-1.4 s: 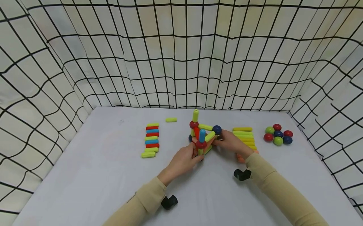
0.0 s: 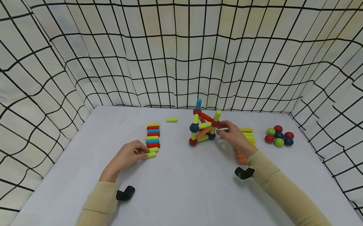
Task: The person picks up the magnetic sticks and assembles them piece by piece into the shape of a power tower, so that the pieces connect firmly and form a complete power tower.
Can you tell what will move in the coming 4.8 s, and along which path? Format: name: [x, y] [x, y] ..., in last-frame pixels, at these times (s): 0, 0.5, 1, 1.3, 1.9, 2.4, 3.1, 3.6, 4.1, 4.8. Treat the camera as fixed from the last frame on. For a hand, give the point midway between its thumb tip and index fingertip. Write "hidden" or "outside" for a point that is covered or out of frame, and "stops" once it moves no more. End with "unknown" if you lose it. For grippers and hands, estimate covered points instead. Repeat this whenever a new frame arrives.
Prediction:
magnetic stick and ball tower: [203, 127] [203, 128] [202, 128] [203, 128] [203, 129] [203, 130] [201, 134] [205, 140] [206, 143] [211, 140]
short lime stick: [150, 155] [154, 150] [186, 121] [194, 120] [195, 121] [198, 124] [204, 128] [218, 136] [221, 137] [227, 132]
green ball: [278, 143] [278, 143] [278, 143] [278, 143] [278, 143] [278, 143] [278, 143] [278, 143] [278, 140] [227, 107]
left hand: [142, 154] [150, 151] [179, 124] [186, 121] [188, 124] [185, 122] [185, 117] [187, 132] [188, 141] [194, 139]
right hand: [210, 127] [205, 129] [203, 130] [203, 130] [203, 129] [206, 128] [265, 132] [276, 139] [269, 137] [220, 107]

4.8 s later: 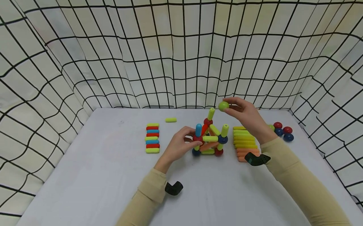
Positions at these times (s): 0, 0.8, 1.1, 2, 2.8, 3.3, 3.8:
magnetic stick and ball tower: [209, 139] [209, 139] [210, 139] [211, 132] [212, 133] stops
short lime stick: [225, 131] [225, 131] [225, 131] [226, 119] stops
green ball: [223, 106] [210, 106] [210, 105] [206, 100] [205, 102] [205, 103] [205, 105]
red ball: [267, 135] [267, 135] [267, 135] [267, 135] [263, 132] [245, 116] [231, 108]
left hand: [193, 139] [194, 139] [194, 138] [199, 134] [199, 136] [203, 138] [206, 139]
right hand: [217, 106] [203, 105] [207, 104] [263, 129] [256, 130] [239, 115] [223, 108]

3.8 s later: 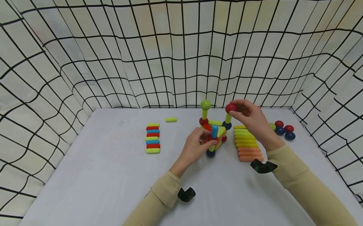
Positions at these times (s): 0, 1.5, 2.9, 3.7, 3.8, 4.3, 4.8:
short lime stick: [228, 118] [229, 118] [222, 115] stops
green ball: [205, 105] [206, 109] [205, 118] [204, 116] stops
red ball: [231, 109] [232, 109] [224, 106] stops
dark blue ball: [290, 136] [290, 136] [250, 118] [231, 123] [231, 123] stops
left hand: [207, 138] [195, 121] [200, 133] [199, 132] [199, 132] [198, 130] [192, 121]
right hand: [224, 107] [288, 132] [242, 117] [224, 122] [225, 122] [248, 137] [244, 158]

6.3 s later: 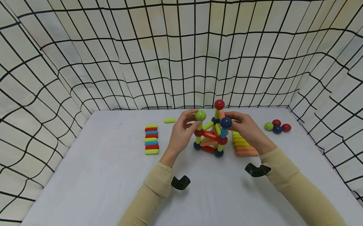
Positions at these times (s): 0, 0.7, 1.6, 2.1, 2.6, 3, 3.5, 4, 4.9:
short lime stick: [217, 114] [215, 114] [199, 115] [194, 124] [196, 128] stops
green ball: [200, 116] [200, 116] [211, 123] [220, 125] [223, 125] stops
red ball: [220, 105] [218, 105] [199, 106] [195, 114] [196, 119] stops
dark blue ball: [226, 123] [226, 123] [225, 108] [217, 106] stops
long orange stick: [222, 119] [219, 121] [210, 115] [206, 119] [207, 121] stops
long orange stick: [248, 153] [248, 153] [248, 153] [248, 153] [248, 153] [247, 154] [248, 156] [227, 127] [217, 123]
left hand: [192, 116] [191, 118] [197, 139] [189, 131] stops
right hand: [215, 119] [214, 119] [216, 123] [221, 126] [242, 146] [241, 157] [238, 155] [220, 123] [213, 126]

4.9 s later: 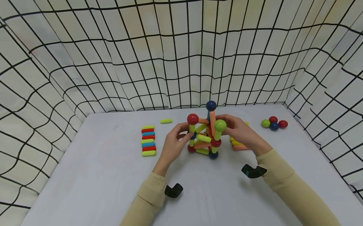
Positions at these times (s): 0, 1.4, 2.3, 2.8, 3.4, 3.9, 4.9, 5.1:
short lime stick: [192, 128] [213, 135] [216, 136] [216, 136] [216, 137] [216, 136] [216, 135] [215, 129]
green ball: [220, 126] [214, 106] [209, 107] [209, 107] [208, 106] [208, 107] [210, 106] [210, 101]
red ball: [193, 119] [215, 126] [218, 126] [218, 126] [218, 126] [218, 126] [218, 125] [217, 119]
dark blue ball: [211, 105] [191, 114] [190, 120] [190, 120] [189, 120] [190, 120] [191, 118] [191, 112]
long orange stick: [203, 121] [201, 128] [203, 131] [203, 131] [203, 131] [202, 131] [203, 130] [202, 124]
long orange stick: [213, 123] [202, 119] [201, 122] [201, 122] [201, 122] [201, 123] [201, 121] [202, 115]
long orange stick: [242, 148] [242, 148] [244, 148] [241, 143] [214, 119] [211, 119] [211, 118] [211, 112]
right hand: [210, 125] [228, 133] [241, 150] [232, 142] [211, 123] [209, 126] [209, 138] [207, 135]

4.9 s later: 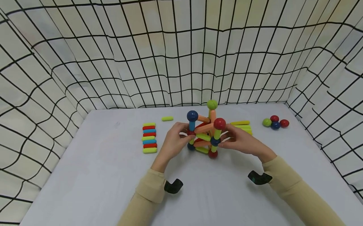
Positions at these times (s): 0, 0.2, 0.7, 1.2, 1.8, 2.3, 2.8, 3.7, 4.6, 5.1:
magnetic stick and ball tower: [205, 131] [204, 126] [203, 121] [203, 122] [203, 122] [201, 125] [198, 129] [198, 129] [202, 125] [201, 126]
short lime stick: [217, 134] [216, 127] [216, 122] [215, 123] [215, 123] [206, 130] [196, 134] [196, 134] [192, 124] [189, 124]
green ball: [212, 104] [212, 100] [211, 95] [210, 95] [210, 95] [212, 101] [212, 107] [212, 108] [218, 111] [217, 115]
red ball: [220, 124] [218, 117] [218, 112] [217, 112] [217, 112] [207, 119] [198, 124] [198, 124] [192, 114] [190, 114]
dark blue ball: [192, 116] [192, 110] [192, 106] [192, 106] [192, 106] [187, 106] [186, 106] [186, 105] [201, 97] [204, 99]
long orange stick: [204, 128] [204, 122] [203, 117] [203, 118] [203, 118] [196, 121] hidden hidden hidden hidden
long orange stick: [203, 119] [203, 113] [203, 110] [202, 110] [202, 110] [199, 112] [197, 114] [199, 114] [207, 110] [207, 113]
long orange stick: [213, 116] [212, 110] [211, 106] [211, 106] [210, 106] [210, 111] [206, 121] [206, 120] [204, 121] [201, 124]
short lime stick: [150, 150] [150, 150] [150, 150] [151, 151] [170, 144] [188, 126] [187, 117] [191, 114] [196, 105] [197, 106]
left hand: [187, 131] [187, 125] [173, 132] [144, 151] [164, 144] [179, 124] [178, 116] [181, 114] [181, 132] [145, 145]
right hand: [210, 136] [208, 133] [206, 129] [207, 130] [206, 130] [198, 135] [206, 126] [200, 123] [205, 127] [206, 132]

